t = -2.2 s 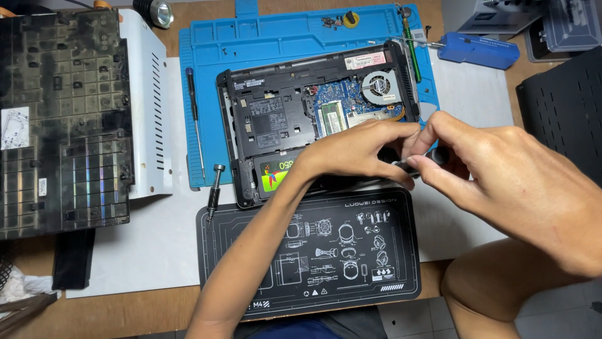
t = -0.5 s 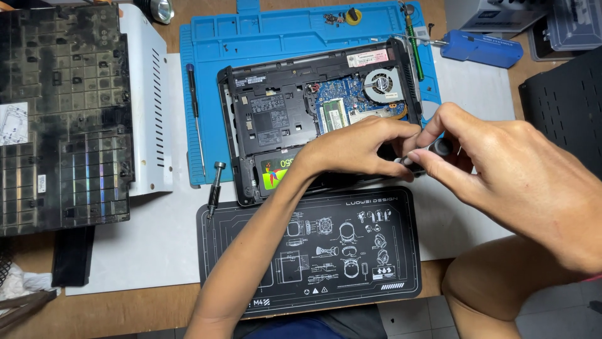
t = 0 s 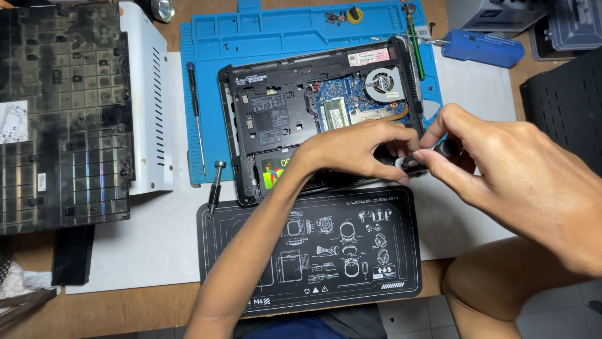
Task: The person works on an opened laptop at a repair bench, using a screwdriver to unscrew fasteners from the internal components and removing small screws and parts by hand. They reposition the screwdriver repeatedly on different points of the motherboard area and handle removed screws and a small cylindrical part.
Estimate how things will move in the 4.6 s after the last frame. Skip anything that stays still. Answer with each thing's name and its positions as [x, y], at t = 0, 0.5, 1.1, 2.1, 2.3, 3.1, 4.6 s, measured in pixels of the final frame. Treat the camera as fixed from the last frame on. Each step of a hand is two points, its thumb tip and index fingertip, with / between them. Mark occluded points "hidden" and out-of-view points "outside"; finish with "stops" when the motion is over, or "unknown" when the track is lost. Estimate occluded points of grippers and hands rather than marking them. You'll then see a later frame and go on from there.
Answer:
black and silver precision screwdriver: [420, 157] [419, 156] [417, 158] [420, 152] [418, 154] [430, 142] [392, 81]
left hand: [408, 182]/[409, 164] [408, 181]/[396, 162] [413, 192]/[406, 165] [405, 176]/[399, 168] [409, 183]/[403, 165] [393, 175]/[396, 152] [367, 88]/[401, 76]
right hand: [425, 159]/[434, 151] [426, 158]/[431, 153] [420, 161]/[430, 151] [423, 156]/[430, 147] [420, 158]/[430, 151] [443, 139]/[451, 135] [411, 120]/[424, 70]

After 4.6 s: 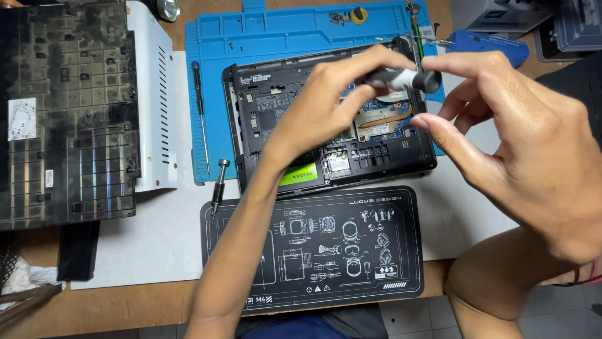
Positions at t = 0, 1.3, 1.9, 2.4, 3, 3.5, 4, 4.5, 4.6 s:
black and silver precision screwdriver: [399, 79] [191, 16] [195, 12] [199, 9] [197, 20] [192, 18] [203, 20] stops
left hand: [374, 87]/[409, 74] [211, 33]/[209, 27] [224, 34]/[204, 12] [218, 40]/[221, 26] [237, 42]/[216, 41] [207, 33]/[198, 45] [226, 36]/[208, 37] [228, 39]/[213, 28] [222, 38]/[222, 24]
right hand: [418, 118]/[432, 68] [429, 131]/[434, 70] [423, 134]/[429, 74] [424, 134]/[428, 74] [213, 75]/[189, 10] [168, 21]/[176, 5] [179, 16]/outside [187, 13]/[197, 3] [191, 13]/outside

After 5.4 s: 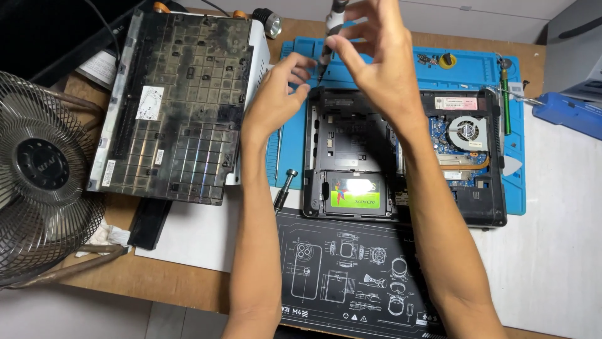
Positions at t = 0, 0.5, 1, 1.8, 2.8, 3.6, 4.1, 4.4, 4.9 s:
black and silver precision screwdriver: [332, 32] [324, 46] [318, 49] [330, 46] [336, 49] [326, 47] [331, 52] [327, 53] [323, 55]
left hand: [310, 88]/[317, 71] [309, 83]/[304, 89] [310, 83]/[305, 89] [322, 86]/[314, 91] [325, 85]/[322, 89] [313, 89]/[321, 85] [313, 97]/[319, 85] [306, 96]/[319, 87] [315, 98]/[319, 88]
right hand: [332, 38]/[347, 4] [324, 51]/[332, 20] [317, 55]/[321, 26] [338, 27]/outside [337, 28]/[362, 26] [323, 47]/[335, 19] [313, 54]/[339, 30] [312, 55]/[331, 28] [324, 45]/[329, 29]

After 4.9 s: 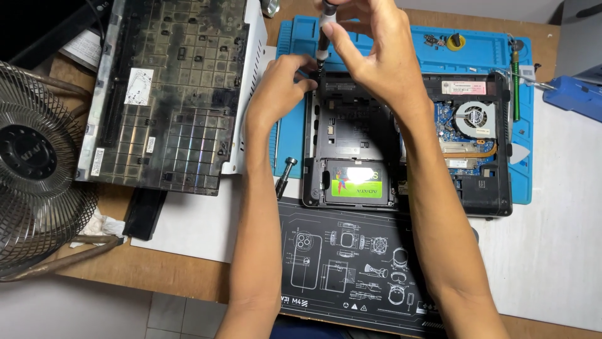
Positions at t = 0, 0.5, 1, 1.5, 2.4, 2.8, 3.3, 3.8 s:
black and silver precision screwdriver: [325, 33] [329, 36] [327, 32] [320, 31] [326, 32] [320, 32] [343, 19] [351, 21]
right hand: [327, 22]/[333, 3] [327, 20]/[339, 7] [323, 21]/[333, 5] [318, 31]/[328, 3] [314, 33]/[334, 8] [311, 36]/[328, 5] [345, 8]/[358, 13] [350, 19]/[365, 12]

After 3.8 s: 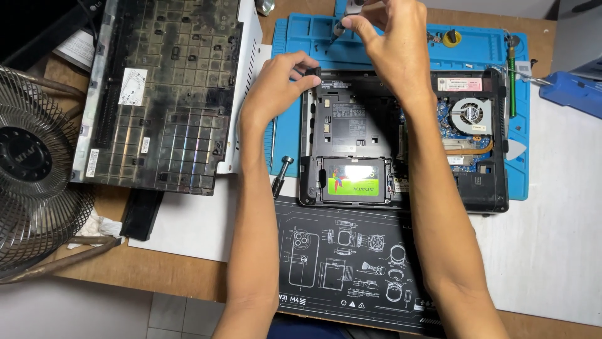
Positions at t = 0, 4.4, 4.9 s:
black and silver precision screwdriver: [345, 17] [354, 40] [337, 121]
left hand: [317, 79]/[317, 70] [335, 55]/[342, 64] [335, 48]/[341, 62]
right hand: [344, 15]/[359, 8] [351, 31]/[377, 25] [335, 145]/[341, 110]

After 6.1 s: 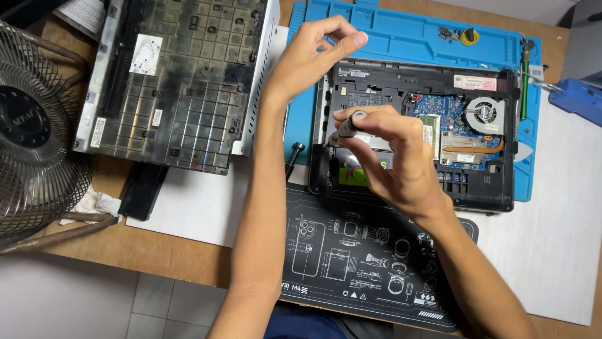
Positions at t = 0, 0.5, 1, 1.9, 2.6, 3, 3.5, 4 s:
right hand: [342, 145]/[364, 123] [346, 138]/[362, 117] [335, 149]/[363, 126] [329, 152]/[356, 131] [338, 148]/[350, 126] [331, 151]/[352, 133] [330, 150]/[343, 128] [327, 154]/[341, 122]

